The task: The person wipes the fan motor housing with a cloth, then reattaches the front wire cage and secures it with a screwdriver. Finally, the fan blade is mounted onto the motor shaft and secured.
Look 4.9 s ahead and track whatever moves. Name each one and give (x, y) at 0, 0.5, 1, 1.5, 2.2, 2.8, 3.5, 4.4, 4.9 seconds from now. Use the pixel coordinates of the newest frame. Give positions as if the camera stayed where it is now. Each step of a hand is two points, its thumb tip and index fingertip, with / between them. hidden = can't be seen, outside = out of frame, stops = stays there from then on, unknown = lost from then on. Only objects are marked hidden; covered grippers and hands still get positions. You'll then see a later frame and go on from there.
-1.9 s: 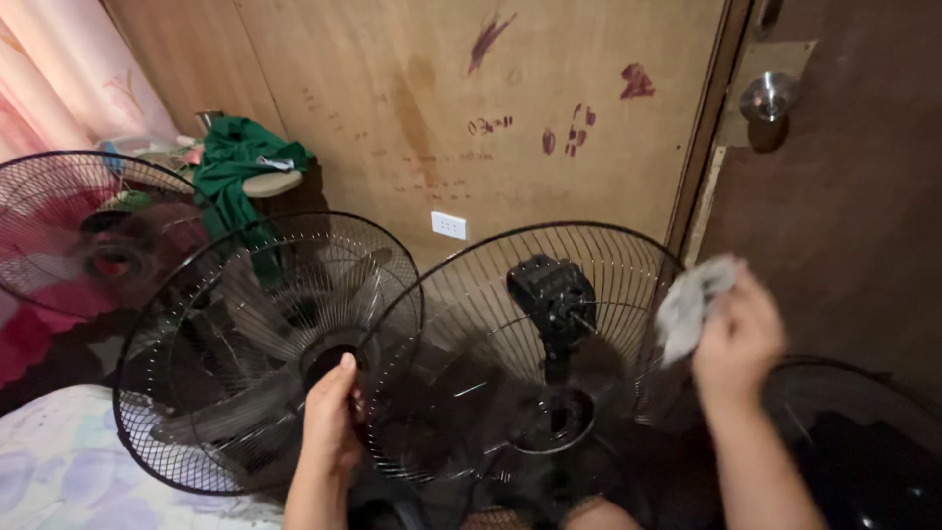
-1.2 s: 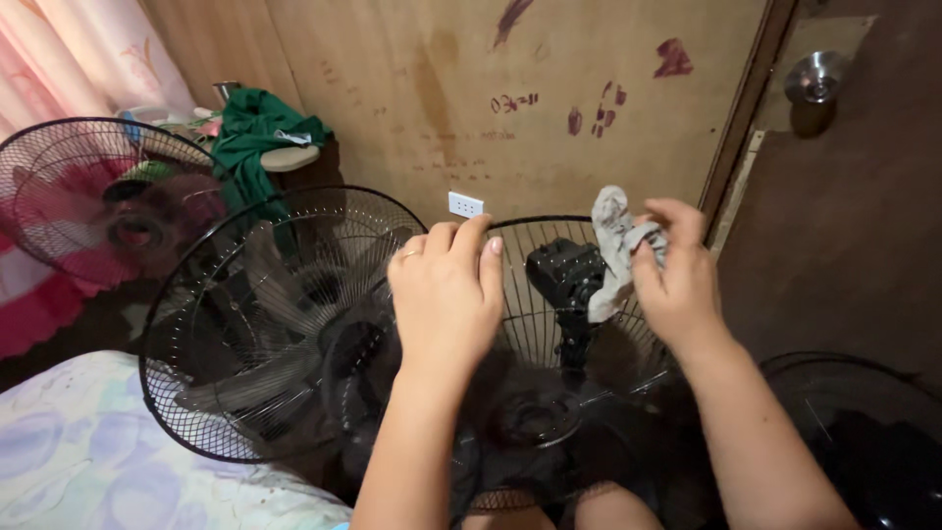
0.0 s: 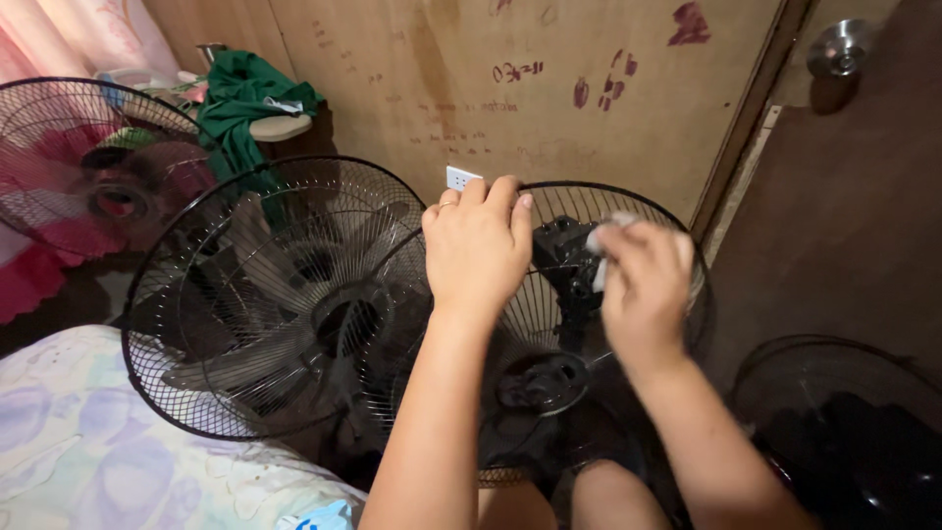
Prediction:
black wire rear fan cage: (536, 358) (529, 360) (530, 363) (529, 368) (529, 367) (527, 373) (497, 364) (567, 358) (566, 358)
small grey cloth: (606, 247) (577, 253) (573, 248) (563, 271) (563, 320) (519, 261) (657, 233) (567, 277) (581, 287)
left hand: (524, 201)/(508, 190) (524, 200)/(508, 190) (526, 202)/(514, 195) (526, 204)/(514, 202) (507, 210)/(516, 190) (479, 219)/(485, 200) (358, 236)/(378, 226) (461, 209)/(447, 235) (466, 208)/(455, 232)
right hand: (614, 259)/(603, 238) (590, 255)/(582, 238) (589, 251)/(578, 232) (562, 258)/(567, 257) (570, 327)/(555, 304) (531, 290)/(518, 262) (667, 234)/(657, 219) (579, 302)/(558, 264) (590, 305)/(566, 279)

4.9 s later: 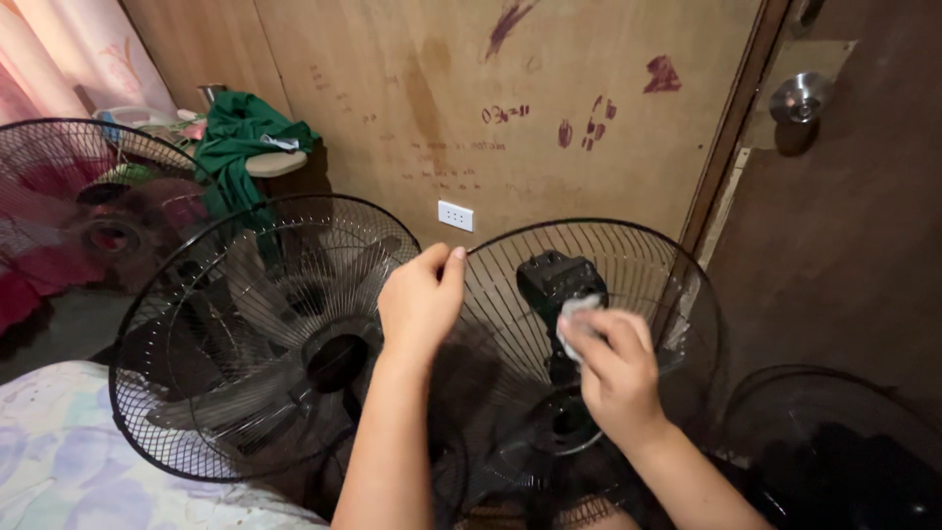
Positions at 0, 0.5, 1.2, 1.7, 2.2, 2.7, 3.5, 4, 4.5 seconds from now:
black wire rear fan cage: (564, 395) (571, 396) (566, 390) (562, 386) (530, 387) (498, 382) (584, 428) (585, 428) (574, 420)
small grey cloth: (575, 324) (598, 333) (625, 252) (595, 230) (644, 272) (610, 235) (634, 237) (600, 290) (564, 313)
left hand: (460, 248)/(450, 271) (460, 250)/(446, 275) (428, 256)/(420, 285) (423, 261)/(417, 287) (370, 280)/(368, 312) (340, 279)/(341, 309) (536, 260)/(494, 245) (530, 260)/(488, 248) (516, 259)/(475, 249)
right hand: (585, 341)/(561, 317) (616, 343)/(599, 325) (643, 288)/(637, 264) (614, 261)/(604, 238) (661, 289)/(656, 280) (621, 237)/(606, 225) (661, 256)/(644, 229) (631, 321)/(620, 274) (530, 403)/(576, 327)

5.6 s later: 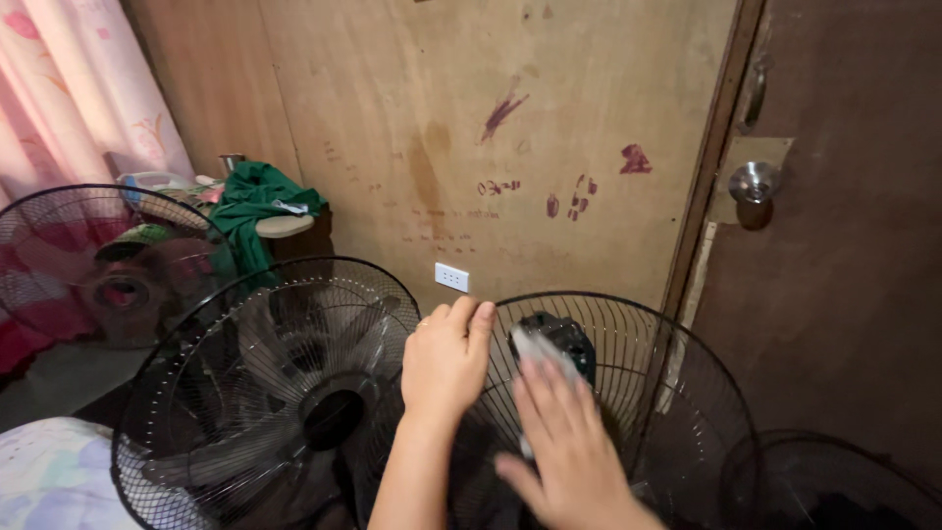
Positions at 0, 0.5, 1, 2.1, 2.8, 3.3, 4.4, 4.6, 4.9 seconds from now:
small grey cloth: (539, 356) (538, 346) (630, 357) (641, 429) (729, 407) (715, 490) (727, 493) (771, 462) (653, 521)
left hand: (492, 307)/(479, 316) (475, 300)/(480, 313) (521, 323)/(481, 312) (522, 315)/(491, 312) (526, 314)/(493, 310) stops
right hand: (498, 461)/(521, 380) (508, 458)/(508, 381) (593, 393)/(630, 355) (642, 461)/(633, 416) (740, 442)/(750, 402) (667, 515)/(690, 461) outside/(711, 497) (744, 505)/(763, 471) outside

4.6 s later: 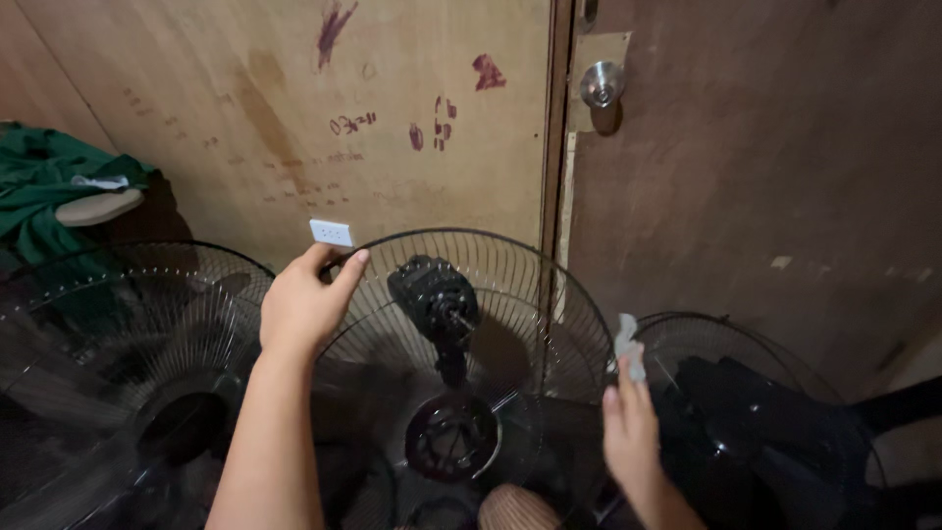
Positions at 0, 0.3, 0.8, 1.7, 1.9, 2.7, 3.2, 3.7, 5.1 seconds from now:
black wire rear fan cage: (452, 409) (451, 407) (450, 403) (386, 407) (385, 406) (467, 369) (787, 422) (768, 433) (700, 392)
small grey cloth: (629, 347) (538, 424) (594, 379) (535, 354) (506, 378) (556, 427) (762, 409) (764, 471) (519, 303)
left hand: (364, 258)/(342, 258) (368, 255)/(344, 255) (341, 279)/(319, 263) (231, 343)/(200, 327) (237, 338)/(203, 320) (361, 248)/(344, 279) (838, 348)/(762, 351) (784, 511)/(748, 483) (412, 382)/(406, 370)
right hand: (609, 390)/(623, 357) (526, 494)/(527, 451) (622, 355)/(612, 342) (536, 369)/(527, 350) (501, 399)/(495, 388) (563, 420)/(555, 399) (866, 418)/(786, 397) (864, 496)/(820, 456) (539, 296)/(530, 284)

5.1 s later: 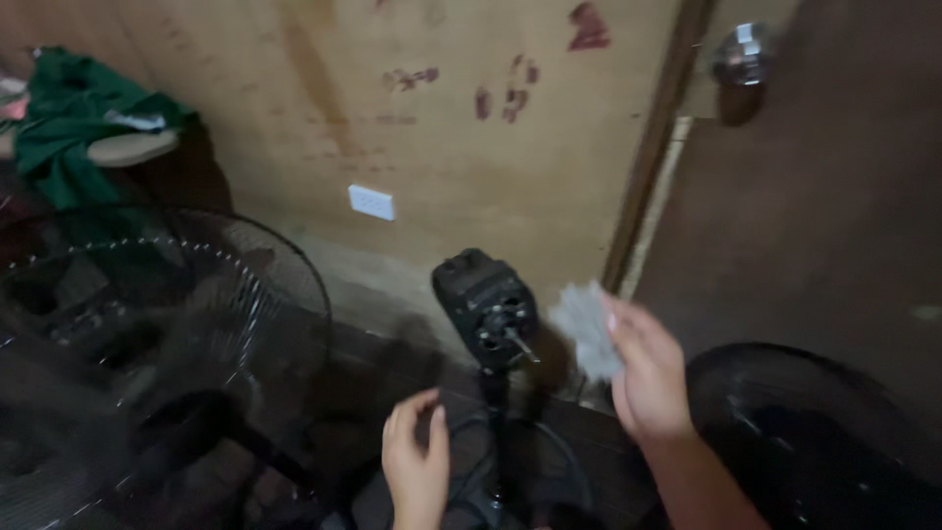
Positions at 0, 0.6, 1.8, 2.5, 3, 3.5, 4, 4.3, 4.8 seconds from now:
small grey cloth: (586, 330) (497, 283) (499, 297) (516, 299) (526, 308) (547, 316) (509, 354) (492, 363) (496, 316)
left hand: (439, 409)/(434, 392) (472, 311)/(457, 273) (476, 303)/(460, 278) stops
right hand: (614, 325)/(603, 306) (512, 288)/(500, 266) (507, 312)/(493, 302) (530, 313)/(517, 303) (541, 311)/(535, 298) (556, 317)/(559, 314) (511, 360)/(522, 353) (474, 376)/(472, 367) (479, 338)/(484, 338)

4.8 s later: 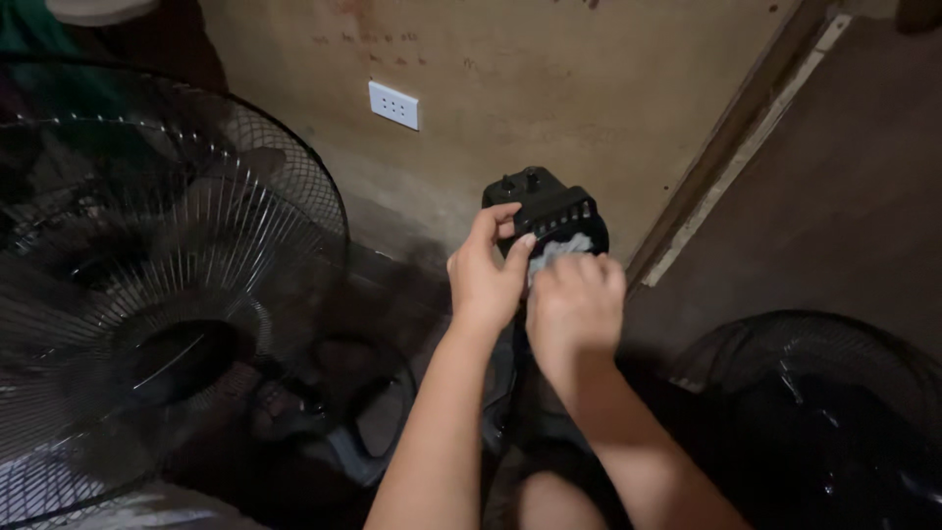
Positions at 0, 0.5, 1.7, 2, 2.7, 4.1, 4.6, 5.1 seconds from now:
small grey cloth: (559, 253) (549, 265) (547, 379) (599, 250) (605, 256) (614, 291) (571, 300) (559, 268)
left hand: (530, 238)/(513, 205) (530, 238)/(513, 208) (525, 240)/(523, 216) (548, 240)/(537, 211) (542, 238)/(533, 210) (529, 236)/(522, 208) (534, 239)/(526, 212) (541, 242)/(532, 215)
right hand: (535, 278)/(542, 279) (557, 275)/(557, 269) (563, 367)/(566, 363) (617, 280)/(617, 262) (610, 280)/(608, 270) (613, 300)/(621, 286) (563, 313)/(578, 293) (541, 302)/(542, 275)

